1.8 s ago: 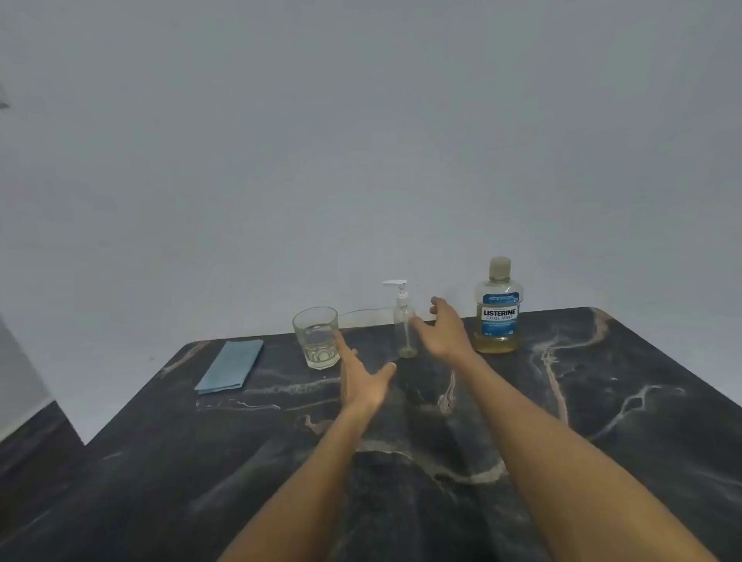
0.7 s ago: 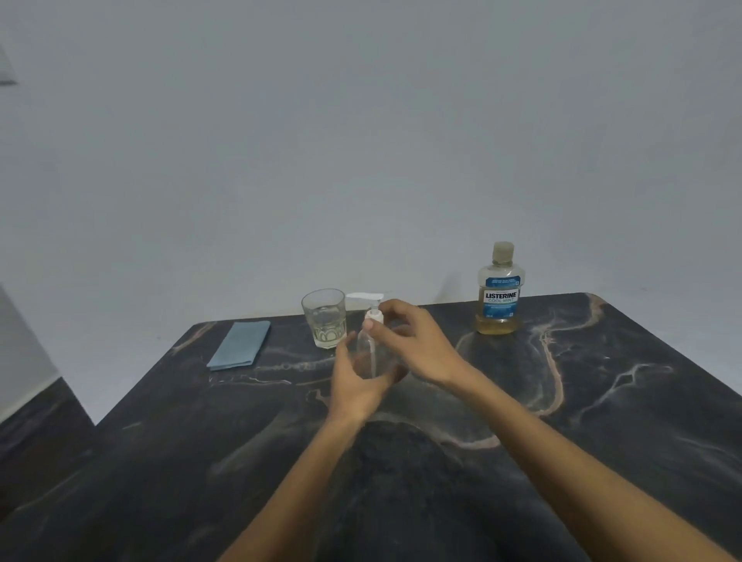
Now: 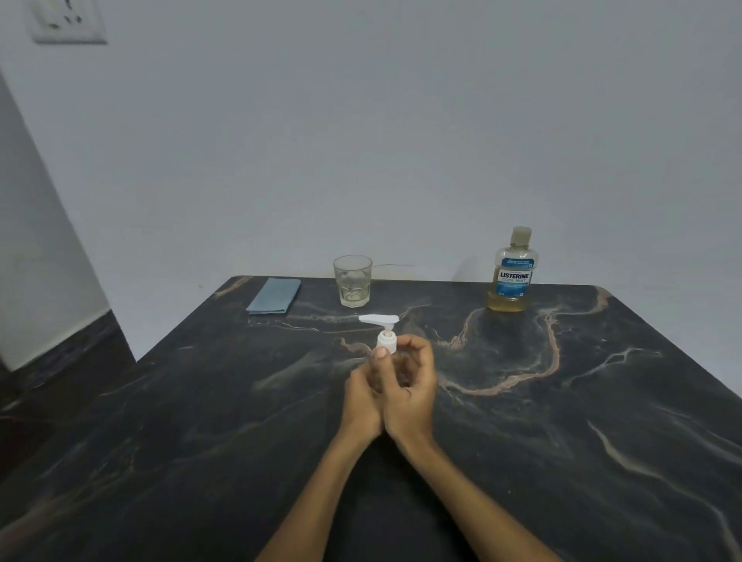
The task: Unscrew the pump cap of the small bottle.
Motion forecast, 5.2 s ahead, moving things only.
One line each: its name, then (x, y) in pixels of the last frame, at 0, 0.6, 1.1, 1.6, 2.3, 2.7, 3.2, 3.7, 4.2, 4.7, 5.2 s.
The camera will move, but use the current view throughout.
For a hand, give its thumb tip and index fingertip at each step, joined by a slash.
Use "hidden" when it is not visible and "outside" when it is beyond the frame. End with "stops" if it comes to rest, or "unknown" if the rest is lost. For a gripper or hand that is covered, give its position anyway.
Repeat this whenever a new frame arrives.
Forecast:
white pump cap with tube: (386, 336) (392, 340) (388, 337) (391, 345) (394, 342) (393, 343) (394, 340) (397, 339) (414, 332) (473, 332) (514, 319)
left hand: (391, 364)/(411, 372) (403, 366)/(414, 374) (406, 369)/(414, 377) (401, 388)/(402, 398) (374, 357)/(404, 366) (411, 372)/(406, 390) (407, 370)/(414, 382) (405, 364)/(415, 376) (417, 372)/(418, 372) (421, 386)/(415, 377) (421, 386)/(410, 380)
right hand: (379, 348)/(393, 339) (388, 348)/(390, 341) (385, 347)/(387, 340) (409, 346)/(384, 360) (388, 350)/(387, 336) (405, 349)/(394, 345) (392, 349)/(396, 341) (388, 349)/(400, 341) (412, 343)/(413, 325) (466, 331)/(474, 321) (506, 325)/(518, 320)

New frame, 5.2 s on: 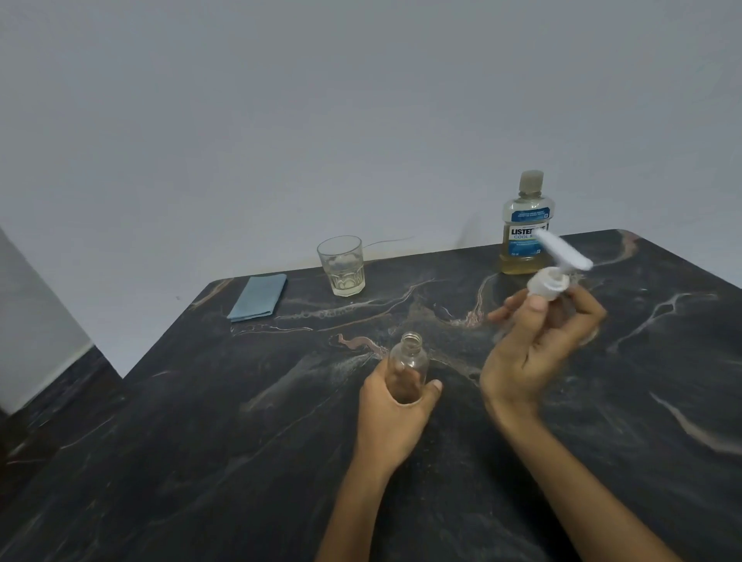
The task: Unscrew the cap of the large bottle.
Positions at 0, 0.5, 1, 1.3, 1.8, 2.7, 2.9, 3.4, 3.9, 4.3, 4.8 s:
white pump cap with tube: (548, 283) (411, 323) (381, 359) stops
left hand: (439, 381)/(426, 375) (440, 393)/(426, 385) (442, 380)/(433, 364) (449, 385)/(431, 359) (451, 386)/(426, 356) (450, 388)/(428, 363) (451, 388)/(425, 364) (438, 393)/(351, 347) outside/(626, 366) (566, 312)/(504, 269) (515, 267)/(477, 246)
right hand: (542, 292)/(559, 284) (437, 337)/(418, 315) (414, 366)/(401, 373) (410, 366)/(399, 375) (421, 362)/(394, 339) (424, 357)/(412, 313) (423, 358)/(415, 310) (439, 372)/(487, 303) (585, 418)/(632, 342) (588, 344)/(638, 282) (528, 262)/(560, 223)

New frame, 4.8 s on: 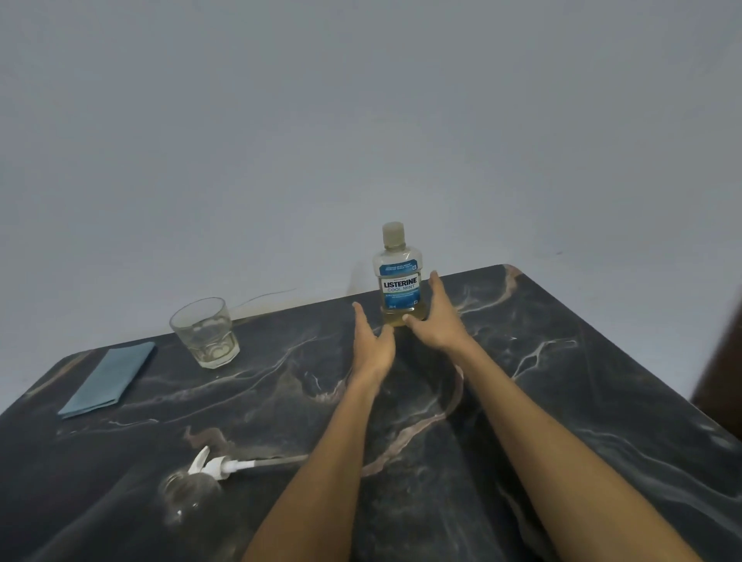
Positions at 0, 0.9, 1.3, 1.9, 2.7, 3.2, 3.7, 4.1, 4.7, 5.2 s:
large Listerine bottle: (400, 284) (434, 386) (443, 464) (425, 461) (410, 453) (414, 461) stops
translucent Listerine cap: (393, 234) (425, 313) (434, 383) (416, 379) (396, 401) (404, 409) (404, 419) (404, 408) (406, 409) (395, 409)
left hand: (390, 323)/(353, 300) (421, 434)/(400, 387) (424, 541)/(397, 461) (431, 498)/(413, 451) (414, 490)/(406, 449) (416, 493)/(410, 451) stops
right hand: (402, 316)/(434, 270) (439, 450)/(455, 373) (452, 543)/(474, 433) (458, 536)/(458, 444) (386, 381)/(423, 357) (408, 385)/(425, 366) (412, 394)/(453, 351) (415, 397)/(424, 332) (418, 384)/(455, 338) (419, 378)/(447, 336)

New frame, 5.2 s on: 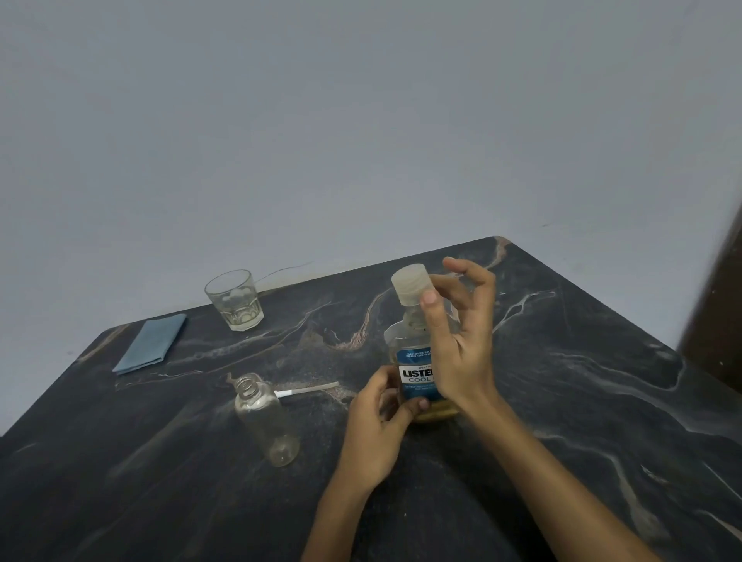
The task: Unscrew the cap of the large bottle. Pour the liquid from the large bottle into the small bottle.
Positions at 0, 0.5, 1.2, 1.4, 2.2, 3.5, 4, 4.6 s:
small clear bottle: (267, 422) (267, 422) (267, 422) (267, 422) (267, 422) (351, 396) (339, 396) (348, 386)
large Listerine bottle: (422, 370) (425, 367) (423, 365) (423, 364) (426, 361) (425, 357) (433, 335) (434, 337)
translucent Listerine cap: (412, 284) (462, 252) hidden hidden (626, 359) stops
left hand: (425, 398)/(417, 368) (425, 399)/(417, 369) (425, 399)/(418, 368) (425, 399)/(417, 369) (409, 410)/(400, 370) (382, 406)/(335, 347) (372, 417)/(322, 349) (384, 405)/(332, 351)
right hand: (425, 289)/(444, 257) (468, 263)/(488, 242) (593, 344)/(622, 339) (583, 346)/(620, 345) (377, 369)/(487, 308) (387, 374)/(445, 326) (409, 351)/(443, 294) (413, 353)/(427, 294)

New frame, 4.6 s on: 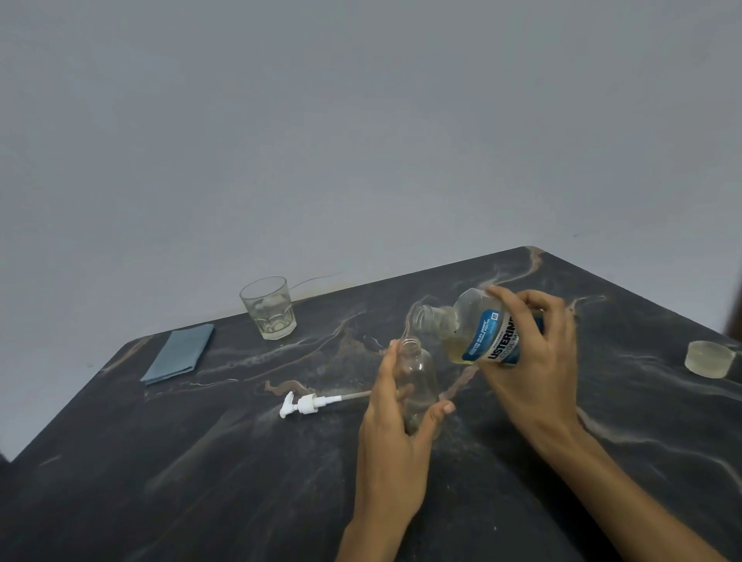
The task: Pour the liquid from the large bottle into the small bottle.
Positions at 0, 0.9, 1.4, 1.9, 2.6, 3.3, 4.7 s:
large Listerine bottle: (501, 334) (508, 325) (511, 321) (511, 319) stops
right hand: (475, 354)/(494, 287) (491, 342)/(500, 278) (507, 344)/(504, 271) (508, 341)/(502, 262) (516, 340)/(504, 263) (520, 336)/(506, 261) (519, 331)/(505, 262)

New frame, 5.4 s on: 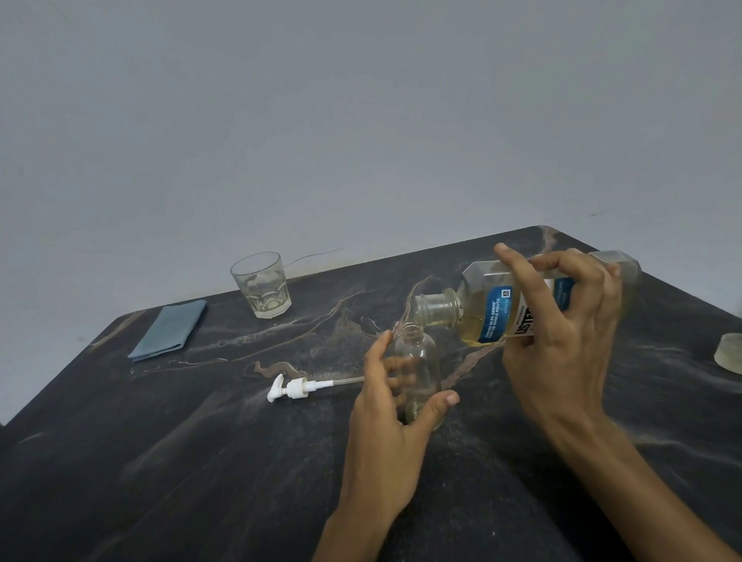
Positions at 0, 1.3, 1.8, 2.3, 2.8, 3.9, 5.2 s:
left hand: (463, 401)/(401, 326) (464, 400)/(406, 327) (465, 399)/(407, 328) (466, 401)/(407, 328) (463, 402)/(406, 329) (465, 402)/(429, 354) (459, 405)/(426, 353)

